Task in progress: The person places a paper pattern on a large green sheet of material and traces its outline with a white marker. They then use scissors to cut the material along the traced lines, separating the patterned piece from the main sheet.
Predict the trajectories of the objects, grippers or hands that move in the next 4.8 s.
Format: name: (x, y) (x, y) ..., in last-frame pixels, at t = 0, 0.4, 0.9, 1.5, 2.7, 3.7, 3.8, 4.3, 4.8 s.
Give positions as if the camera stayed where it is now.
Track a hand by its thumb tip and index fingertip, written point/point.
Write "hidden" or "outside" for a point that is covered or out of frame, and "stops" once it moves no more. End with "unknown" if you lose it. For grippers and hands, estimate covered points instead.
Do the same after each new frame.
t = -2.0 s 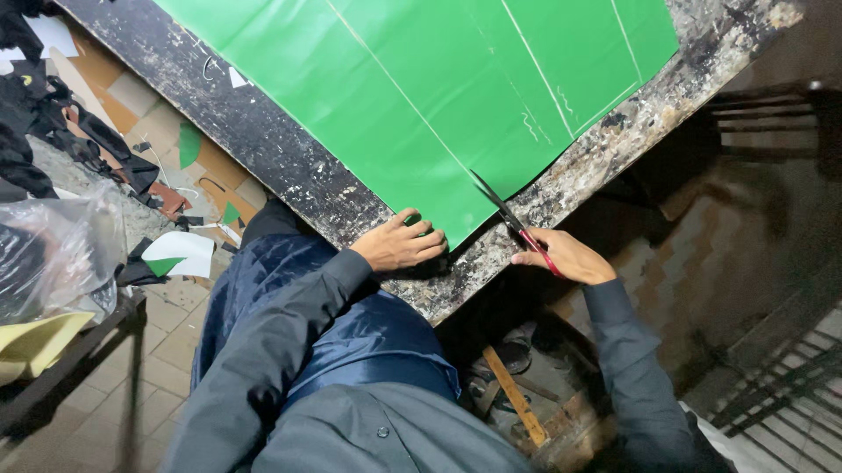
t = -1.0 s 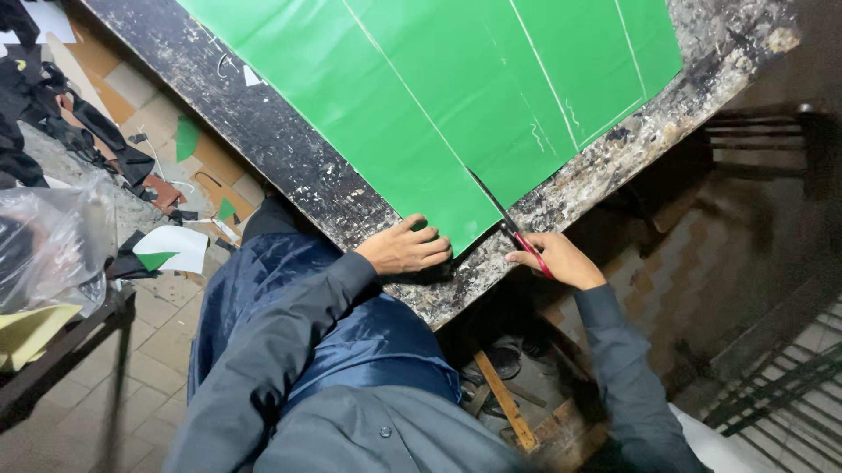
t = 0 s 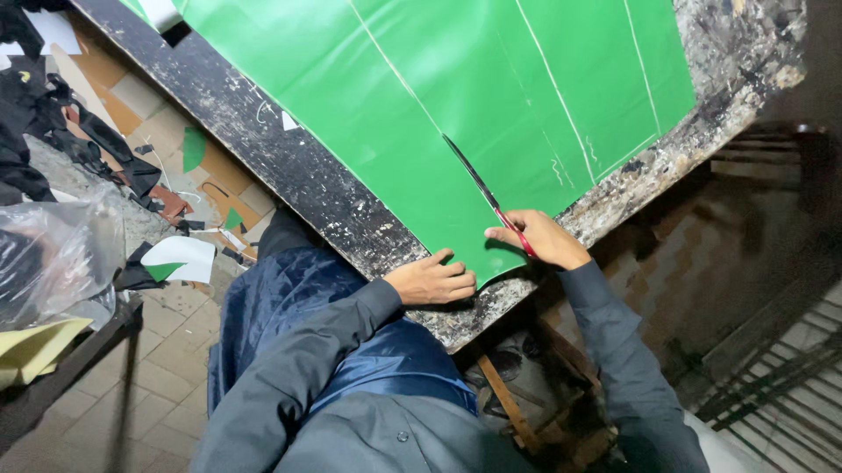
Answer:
red-handled scissors: (492, 202) (480, 186) (466, 156) (441, 118) (405, 75) (538, 298) (536, 293) (508, 319) (477, 320)
large green sheet with traced lines: (454, 112) (453, 99) (452, 86) (451, 71) (448, 62) (367, 44) stops
green pattern piece with white backing: hidden hidden hidden hidden hidden (389, 166) (390, 170) (360, 126) (359, 133)
left hand: (457, 288)/(467, 282) (460, 290)/(468, 282) (462, 289)/(469, 281) (462, 288)/(468, 280) (459, 280)/(470, 272) (439, 281)/(458, 271) (443, 276)/(450, 263) (412, 242)/(418, 216) (426, 283)/(448, 269)
right hand: (490, 235)/(497, 235) (477, 217)/(488, 221) (465, 191)/(485, 198) (441, 157)/(471, 169) (413, 116)/(440, 141) (529, 323)/(529, 334) (528, 318)/(528, 330) (502, 333)/(488, 349) (461, 334)/(444, 349)

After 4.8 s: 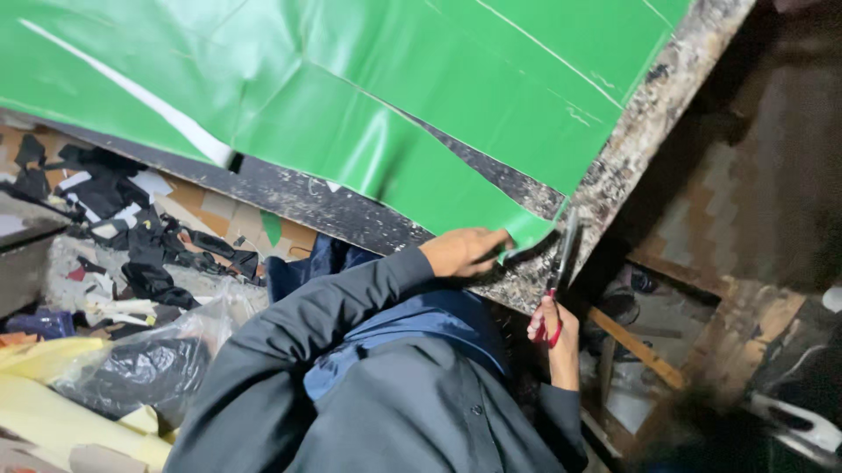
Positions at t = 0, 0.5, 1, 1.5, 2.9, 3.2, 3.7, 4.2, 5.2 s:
red-handled scissors: (558, 279) (554, 188) (497, 184) (469, 157) (419, 117) (417, 115) (410, 112) (402, 108) (502, 250)
green pattern piece with white backing: (388, 164) (350, 141) (311, 137) (324, 143) (325, 139) (325, 138) (326, 138) (324, 137) (395, 112)
left hand: (494, 264)/(508, 245) (394, 226)/(391, 206) (338, 180)/(312, 153) (388, 180)/(377, 125) (389, 183)/(376, 124) (389, 184)/(376, 124) (392, 185)/(378, 125) (392, 183)/(377, 125) (401, 159)/(418, 94)
right hand: (548, 296)/(538, 315) (546, 219)/(556, 233) (506, 217)/(536, 214) (480, 191)/(506, 180) (430, 151)/(456, 139) (425, 148)/(457, 137) (414, 144)/(442, 134) (406, 145)/(446, 127) (495, 276)/(494, 288)

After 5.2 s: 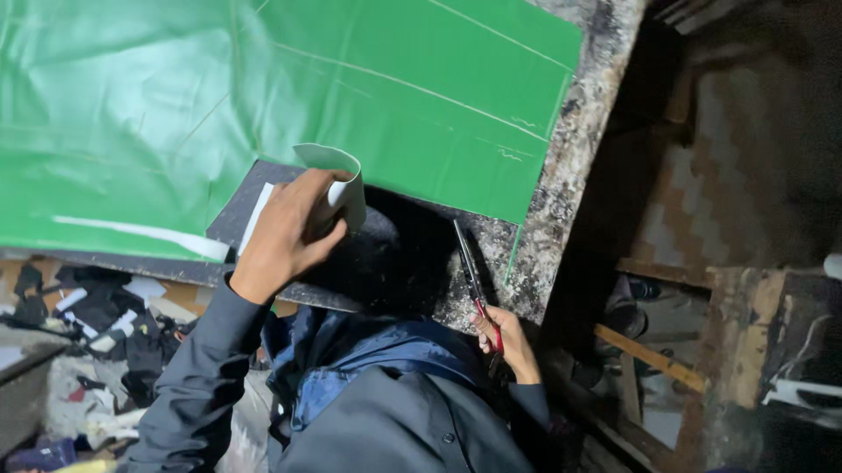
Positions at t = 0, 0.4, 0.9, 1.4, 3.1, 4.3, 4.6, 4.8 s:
red-handled scissors: (475, 289) (501, 294) (484, 241) (363, 267) (489, 289) (320, 253) (313, 233) (310, 236)
large green sheet with traced lines: (276, 105) (276, 105) (276, 105) (276, 105) (276, 105) (169, 74) (159, 84) (162, 89)
green pattern piece with white backing: (329, 191) (439, 116) (283, 281) outside hidden hidden hidden hidden
left hand: (343, 228)/(345, 173) (397, 168)/(417, 108) (281, 328)/(259, 304) outside outside (247, 176)/(247, 148) (249, 166)/(248, 147) (237, 156)/(242, 138)
right hand: (472, 315)/(476, 327) (497, 316)/(492, 325) (485, 260)/(488, 277) (383, 278)/(401, 283) (488, 304)/(482, 326) (317, 277)/(328, 295) (310, 258)/(316, 284) (308, 262)/(314, 292)

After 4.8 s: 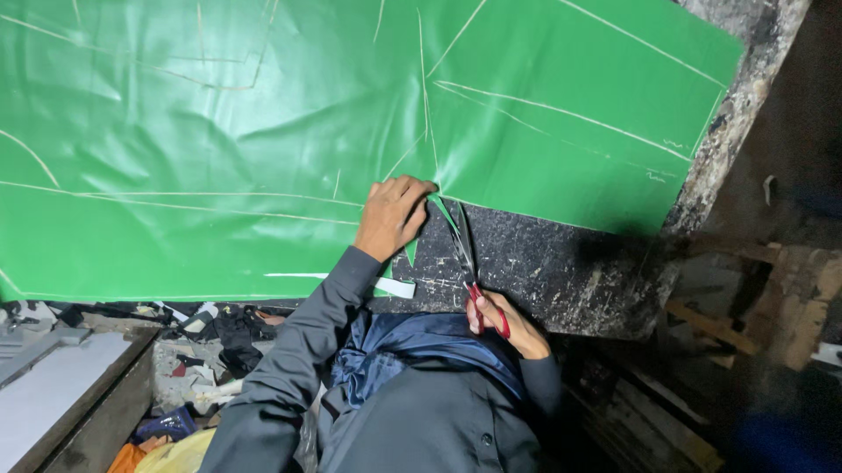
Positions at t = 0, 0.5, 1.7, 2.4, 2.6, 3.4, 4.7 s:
red-handled scissors: (470, 268) (456, 240) (451, 220) (450, 185) (447, 176) (659, 296) (697, 177)
large green sheet with traced lines: (342, 138) (350, 136) (345, 135) (338, 131) (342, 126) (463, 134) (582, 145)
left hand: (423, 206)/(430, 189) (425, 211)/(425, 202) (425, 212)/(420, 198) (425, 212)/(420, 198) (424, 212)/(419, 197) (531, 279)/(542, 255) (621, 245)/(641, 225)
right hand: (480, 298)/(474, 319) (452, 266)/(454, 280) (445, 242)/(451, 266) (440, 204)/(451, 228) (435, 196)/(445, 219) (654, 322)/(654, 330) (722, 201)/(719, 192)

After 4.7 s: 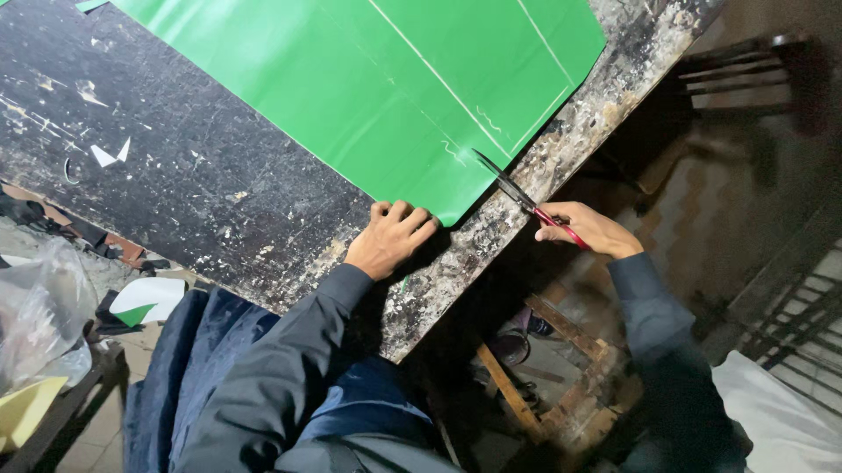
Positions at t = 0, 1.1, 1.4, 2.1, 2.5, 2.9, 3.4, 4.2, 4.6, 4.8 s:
red-handled scissors: (524, 201) (517, 191) (511, 188) (476, 155) (464, 144) (465, 146) (464, 144) (447, 122) (432, 102) (409, 76)
large green sheet with traced lines: (395, 79) (397, 76) (395, 69) (362, 41) (330, 11) (329, 11) (325, 9) (322, 3) outside outside
left hand: (406, 238)/(432, 219) (417, 238)/(438, 222) (421, 237)/(439, 223) (423, 241)/(442, 225) stops
right hand: (535, 237)/(541, 230) (521, 229)/(532, 214) (508, 221)/(525, 218) (477, 193)/(493, 189) (466, 184)/(473, 181) (466, 183)/(472, 180) (463, 182)/(469, 177) (448, 164)/(472, 165) (433, 147)/(465, 148) (411, 119)/(430, 124)

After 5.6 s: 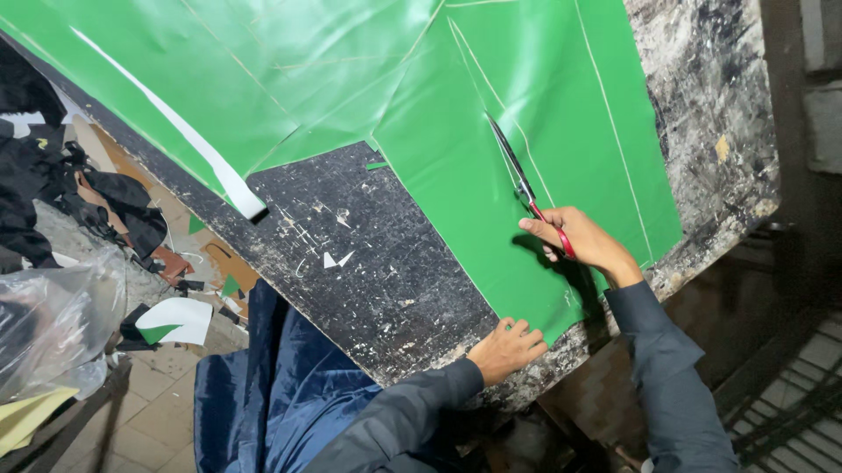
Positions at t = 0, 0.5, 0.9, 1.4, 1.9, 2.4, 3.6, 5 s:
red-handled scissors: (525, 189) (508, 143) (495, 117) (489, 99) (537, 254) (398, 276) (387, 140) (412, 88)
large green sheet with traced lines: (408, 118) (399, 108) (401, 101) (396, 92) (371, 71) outside outside outside
left hand: (513, 354)/(539, 344) (514, 356)/(538, 346) (514, 355)/(539, 345) (514, 352)/(537, 344) (523, 353)/(531, 335) (376, 144)/(378, 78) (343, 99)/(354, 80) (343, 101)/(354, 81)
right hand: (522, 225)/(543, 245) (511, 172)/(528, 204) (490, 147)/(514, 179) (476, 137)/(512, 167) (535, 287)/(529, 303) (399, 304)/(381, 327) (362, 145)/(351, 174) (396, 91)/(369, 133)

